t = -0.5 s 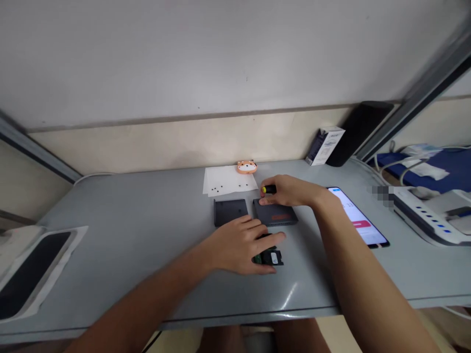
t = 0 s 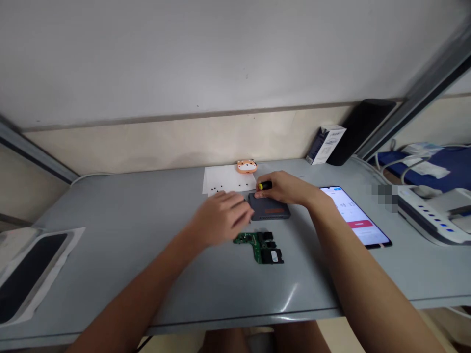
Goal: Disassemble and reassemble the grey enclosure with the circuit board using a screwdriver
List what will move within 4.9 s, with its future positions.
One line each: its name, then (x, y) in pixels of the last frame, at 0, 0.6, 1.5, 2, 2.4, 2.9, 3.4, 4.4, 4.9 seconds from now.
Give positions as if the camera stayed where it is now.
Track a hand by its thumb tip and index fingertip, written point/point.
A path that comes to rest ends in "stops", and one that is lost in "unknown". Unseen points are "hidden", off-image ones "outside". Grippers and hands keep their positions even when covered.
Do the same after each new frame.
black and yellow screwdriver: (266, 185) (264, 184) (270, 168) (271, 174) (276, 175) (271, 184) (270, 183) (264, 177) (262, 171)
grey enclosure cover with red lettering: (269, 207) (267, 205) (268, 201) (268, 201) (268, 201) (266, 202) (266, 201) (261, 205) (260, 202)
left hand: (250, 211)/(245, 217) (214, 204)/(206, 207) (210, 198)/(202, 200) (206, 172)/(198, 189) (211, 184)/(213, 187) (245, 211)/(245, 207) (218, 193)/(214, 202) (214, 197)/(214, 200) (213, 202)/(214, 202)
right hand: (254, 195)/(261, 197) (254, 193)/(258, 195) (255, 170)/(256, 174) (256, 179)/(264, 186) (264, 178)/(271, 186) (259, 194)/(260, 193) (260, 194)/(259, 192) (256, 172)/(256, 174) (257, 169)/(255, 169)

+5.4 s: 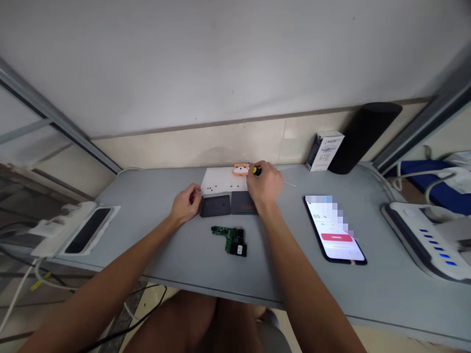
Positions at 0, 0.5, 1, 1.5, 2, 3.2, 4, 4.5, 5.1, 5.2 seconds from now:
black and yellow screwdriver: (258, 171) (255, 175) (252, 179) (251, 183) (246, 231) (231, 213) (228, 216) (251, 172) (244, 188) (246, 186)
green circuit board: (232, 239) (232, 239) (232, 239) (232, 239) (230, 239) (218, 205) stops
grey enclosure cover with red lettering: (244, 203) (243, 204) (236, 200) (229, 196) (221, 193) stops
left hand: (199, 193)/(201, 194) (200, 195)/(202, 196) (207, 204)/(208, 199) (205, 204)/(208, 199) (203, 199)/(206, 195) (199, 204)/(205, 204) (200, 204)/(206, 204) (217, 213)/(222, 198) (221, 217)/(226, 200) (221, 216)/(226, 199)
right hand: (254, 166)/(251, 170) (250, 166)/(247, 172) (245, 171)/(245, 178) (244, 174)/(244, 181) (230, 220)/(234, 217) (219, 215)/(217, 208) (220, 219)/(217, 212) (265, 148)/(249, 168) (243, 172)/(246, 189) (248, 169)/(249, 186)

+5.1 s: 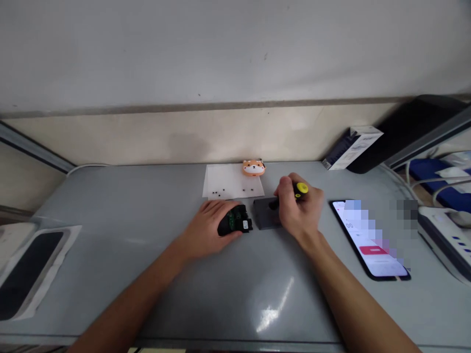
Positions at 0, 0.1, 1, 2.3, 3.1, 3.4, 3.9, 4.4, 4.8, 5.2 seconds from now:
black and yellow screwdriver: (283, 199) (286, 196) (281, 189) (270, 199) (266, 202) (264, 202) (259, 187) (260, 191) (268, 195) (272, 195)
left hand: (237, 230)/(241, 207) (237, 229)/(241, 207) (228, 211)/(231, 200) (233, 226)/(238, 206) (234, 228)/(240, 210) (235, 228)/(239, 213) (236, 227)/(238, 219) stops
right hand: (280, 177)/(284, 201) (290, 173)/(287, 196) (292, 165)/(280, 185) (273, 175)/(270, 197) (265, 180)/(266, 201) (256, 182)/(261, 201) (248, 176)/(243, 186) (274, 169)/(256, 180) (275, 171)/(264, 183) (272, 174)/(270, 184)

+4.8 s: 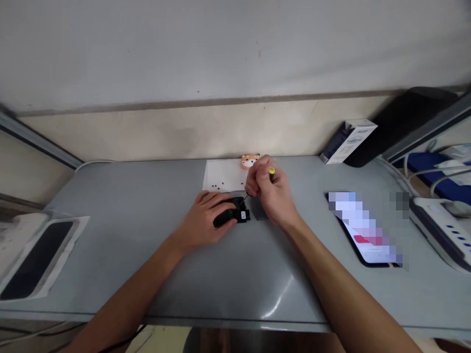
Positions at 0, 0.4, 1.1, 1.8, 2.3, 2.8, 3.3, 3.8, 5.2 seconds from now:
black and yellow screwdriver: (261, 182) (266, 183) (256, 189) (263, 182) (258, 175) (261, 178) (266, 169) (249, 179) (244, 182)
left hand: (234, 217)/(237, 210) (236, 219)/(237, 211) (236, 220)/(237, 212) (233, 219)/(238, 210) (233, 218)/(239, 210) (232, 220)/(237, 211) (206, 200)/(213, 197) (213, 201)/(215, 201) (204, 200)/(211, 198)
right hand: (266, 158)/(258, 173) (263, 161)/(264, 174) (267, 163)/(247, 168) (259, 164)/(251, 176) (275, 152)/(252, 169) (268, 156)/(263, 168) (276, 153)/(271, 165) (263, 157)/(255, 173) (252, 165)/(248, 174)

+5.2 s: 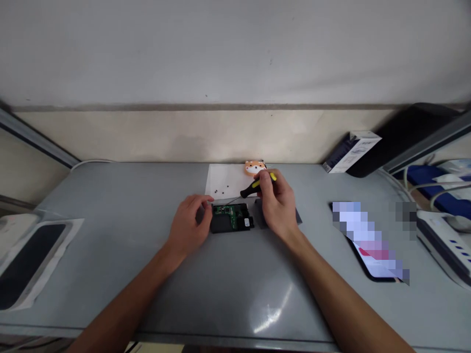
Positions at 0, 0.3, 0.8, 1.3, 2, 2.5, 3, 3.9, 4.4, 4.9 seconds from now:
black and yellow screwdriver: (251, 189) (247, 192) (246, 193) (224, 185) (229, 184) stops
left hand: (208, 206)/(214, 204) (212, 208)/(217, 208) (214, 211)/(221, 211) stops
right hand: (261, 172)/(255, 181) (255, 177)/(252, 185) (253, 179)/(250, 186) (212, 172)/(212, 180) (229, 165)/(227, 178) (247, 153)/(226, 165) (242, 156)/(228, 168) (244, 156)/(232, 166) (240, 159)/(229, 173) (244, 155)/(226, 164)

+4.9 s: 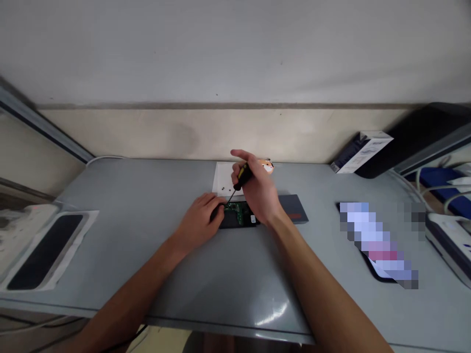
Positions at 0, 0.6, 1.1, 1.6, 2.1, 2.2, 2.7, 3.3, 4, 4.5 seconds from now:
black and yellow screwdriver: (241, 180) (245, 181) (247, 182) (260, 168) (299, 204) (301, 203) (267, 216) (272, 177) (277, 179) (271, 186)
dark grey enclosure base tray: (238, 216) (237, 216) (237, 215) (236, 215) (236, 212) (240, 215) (247, 223) (251, 228) (247, 212) (248, 209)
grey enclosure cover with red lettering: (288, 209) (288, 209) (288, 209) (288, 209) (283, 209) (283, 208) (252, 214) (251, 217) (247, 206) (248, 201)
left hand: (221, 206)/(228, 205) (221, 206)/(228, 205) (220, 206)/(228, 205) (221, 205)/(227, 206) (223, 226)/(226, 195) (227, 228)/(228, 197) (230, 230)/(233, 197) (239, 232)/(238, 210) (229, 198)/(229, 214) (223, 199)/(231, 196)
right hand: (253, 151)/(235, 160) (244, 157)/(249, 170) (244, 157)/(250, 169) (280, 136)/(255, 141) (294, 223)/(275, 200) (286, 222)/(273, 202) (258, 232)/(246, 212) (289, 160)/(275, 174) (298, 159)/(282, 175) (288, 160)/(274, 179)

